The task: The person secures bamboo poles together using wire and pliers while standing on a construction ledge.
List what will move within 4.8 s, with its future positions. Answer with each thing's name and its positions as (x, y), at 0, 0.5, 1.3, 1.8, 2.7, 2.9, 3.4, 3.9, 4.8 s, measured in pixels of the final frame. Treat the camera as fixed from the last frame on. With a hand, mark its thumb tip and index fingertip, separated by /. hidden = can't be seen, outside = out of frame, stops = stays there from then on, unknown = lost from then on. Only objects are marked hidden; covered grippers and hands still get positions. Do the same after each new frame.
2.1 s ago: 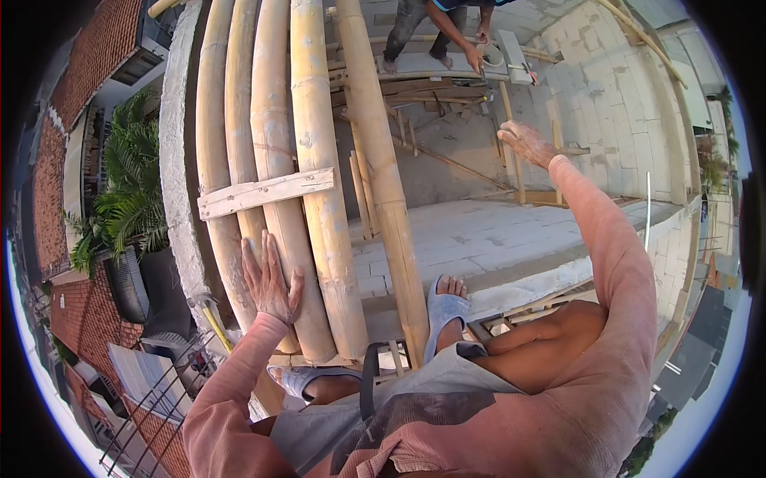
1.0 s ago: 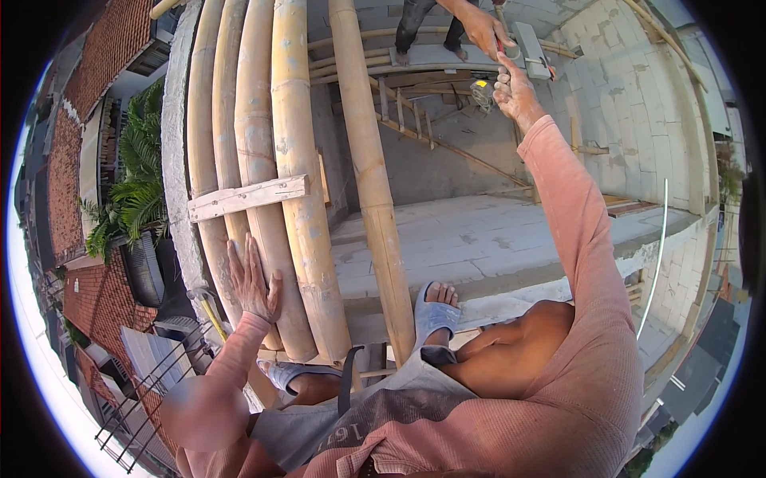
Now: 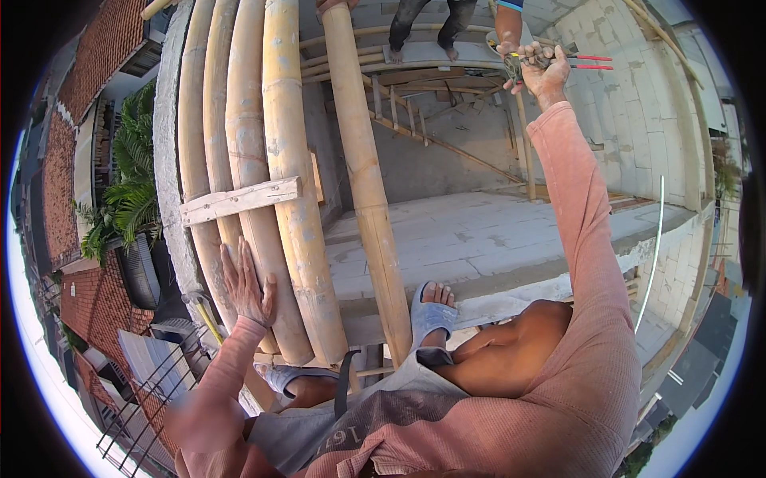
red-handled pliers: (567, 61) (570, 34) (305, 100) (243, 219) (386, 181) (387, 182) (389, 175) stops
left hand: (270, 276)/(242, 243) (276, 277)/(247, 243) (275, 273)/(248, 242) (209, 245)/(180, 231) (220, 237)/(216, 235) (221, 239)/(216, 237) (234, 238)/(222, 235) (232, 249)/(229, 239) (230, 247)/(216, 234)
right hand: (557, 49)/(547, 55) (551, 6)/outside (315, 129)/(332, 127) (267, 196)/(260, 186) (389, 207)/(399, 195) (390, 206)/(401, 196) (393, 204)/(404, 199) stops

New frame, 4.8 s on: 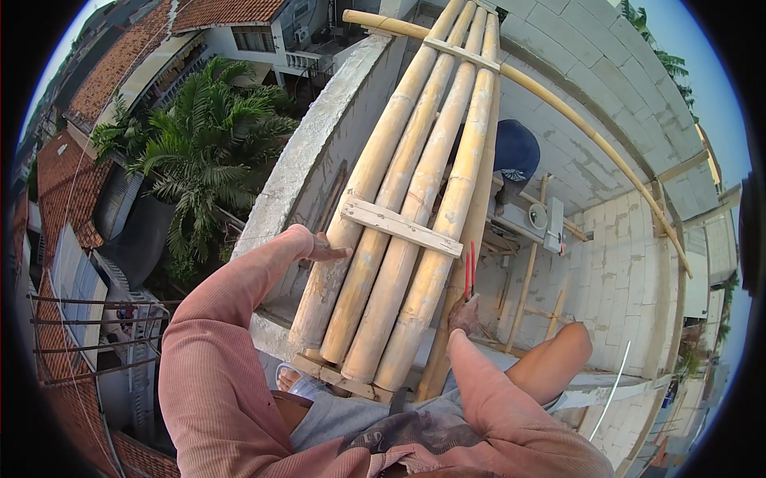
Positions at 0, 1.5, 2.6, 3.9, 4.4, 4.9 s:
left hand: (354, 256)/(321, 238) (356, 253)/(319, 236) (349, 253)/(317, 238) (346, 258)/(315, 240) (343, 251)/(313, 235) (334, 246)/(314, 232)

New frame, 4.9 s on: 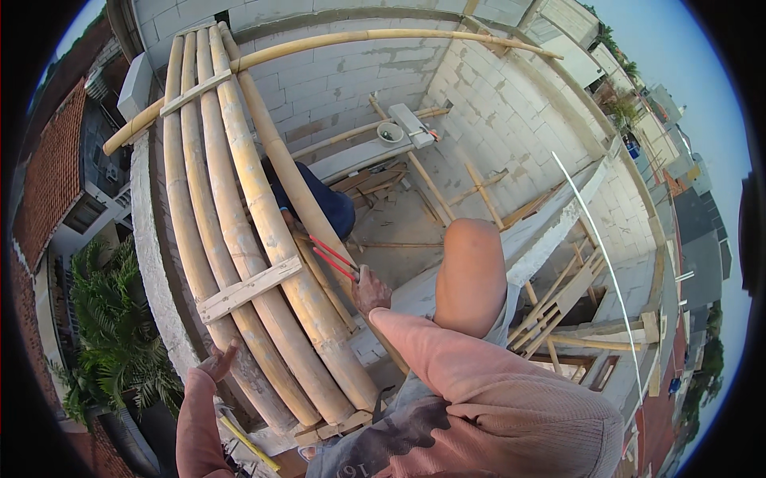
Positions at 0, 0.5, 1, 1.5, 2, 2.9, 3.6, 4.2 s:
left hand: (235, 342)/(221, 341) (265, 352)/(254, 346) outside outside outside (244, 342)/(199, 331) (238, 344)/(236, 336) (242, 344)/(236, 333)

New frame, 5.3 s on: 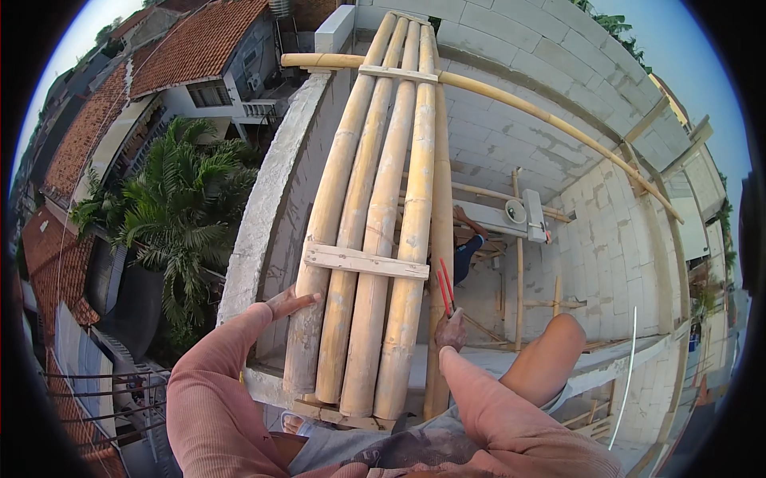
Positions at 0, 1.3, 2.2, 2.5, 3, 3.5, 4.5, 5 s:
red-handled pliers: (446, 292) (447, 292) (443, 294) (442, 294) (437, 290) (474, 293) (542, 285) (369, 213)
left hand: (319, 299)/(312, 283) (318, 300)/(311, 283) (314, 297)/(305, 284) (312, 294)/(305, 283) (313, 287)/(285, 269) (310, 285)/(279, 268) stops
right hand: (444, 315)/(454, 314) (446, 315)/(454, 315) (445, 313)/(452, 315) (443, 317)/(452, 314) (438, 313)/(449, 310) (492, 316)/(484, 301) (550, 288)/(543, 304) (382, 228)/(385, 216)

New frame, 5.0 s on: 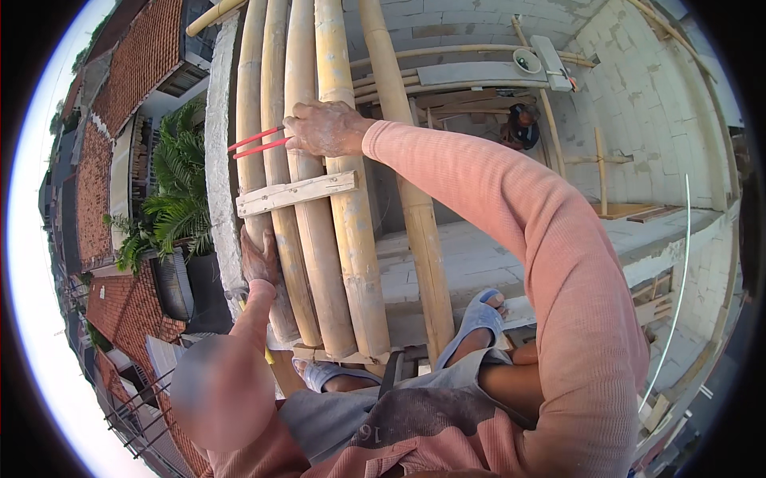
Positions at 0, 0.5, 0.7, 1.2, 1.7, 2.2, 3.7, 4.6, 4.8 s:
looped bundle of dark tie wire: hidden hidden hidden hidden hidden hidden (514, 165) (575, 68) (400, 128)
right hand: (292, 147)/(299, 129) (390, 104)/(398, 95) (470, 163)/(471, 167) (466, 212)/(468, 219) (478, 210)/(482, 216) (479, 210)/(483, 217) (562, 225)/(571, 179) (548, 105)/(548, 82) (374, 217)/(383, 174)

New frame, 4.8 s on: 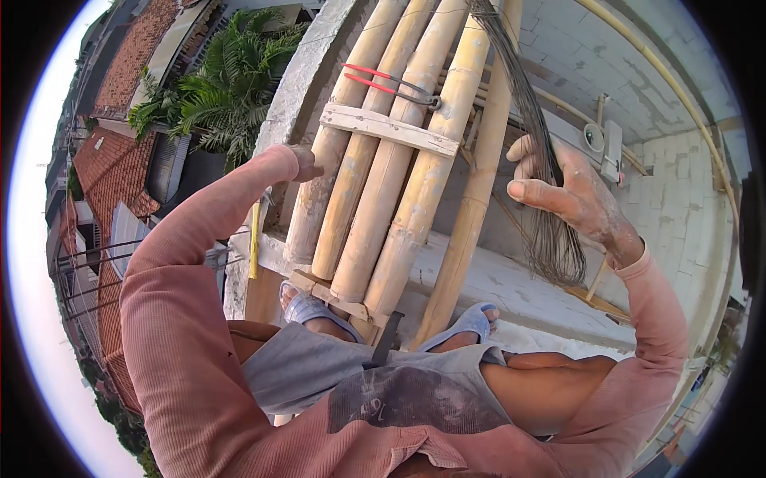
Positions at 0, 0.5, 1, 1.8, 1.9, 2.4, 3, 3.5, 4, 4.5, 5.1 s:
looped bundle of dark tie wire: (535, 137) (380, 197) (347, 159) (336, 167) (334, 168) (334, 173) (320, 177) (322, 180) (327, 181) (326, 180) (332, 185)
left hand: (341, 159)/(314, 141) (360, 118)/(378, 120) (287, 93)/(301, 89) (285, 92)/(302, 86) (286, 91)/(305, 87) (288, 89)/(311, 83) (271, 93)/(297, 84) (277, 92)/(303, 84) (274, 90)/(299, 86) (274, 89)/(301, 83) (284, 93)/(310, 88)
right hand: (520, 187)/(520, 162) (377, 238)/(407, 186) (439, 208)/(441, 207) (446, 213)/(438, 213) (441, 220)/(433, 222) (430, 232)/(423, 237) (434, 229)/(420, 234) (424, 240)/(413, 245) (432, 232)/(421, 240) (423, 237)/(414, 244) (423, 248)/(410, 252)

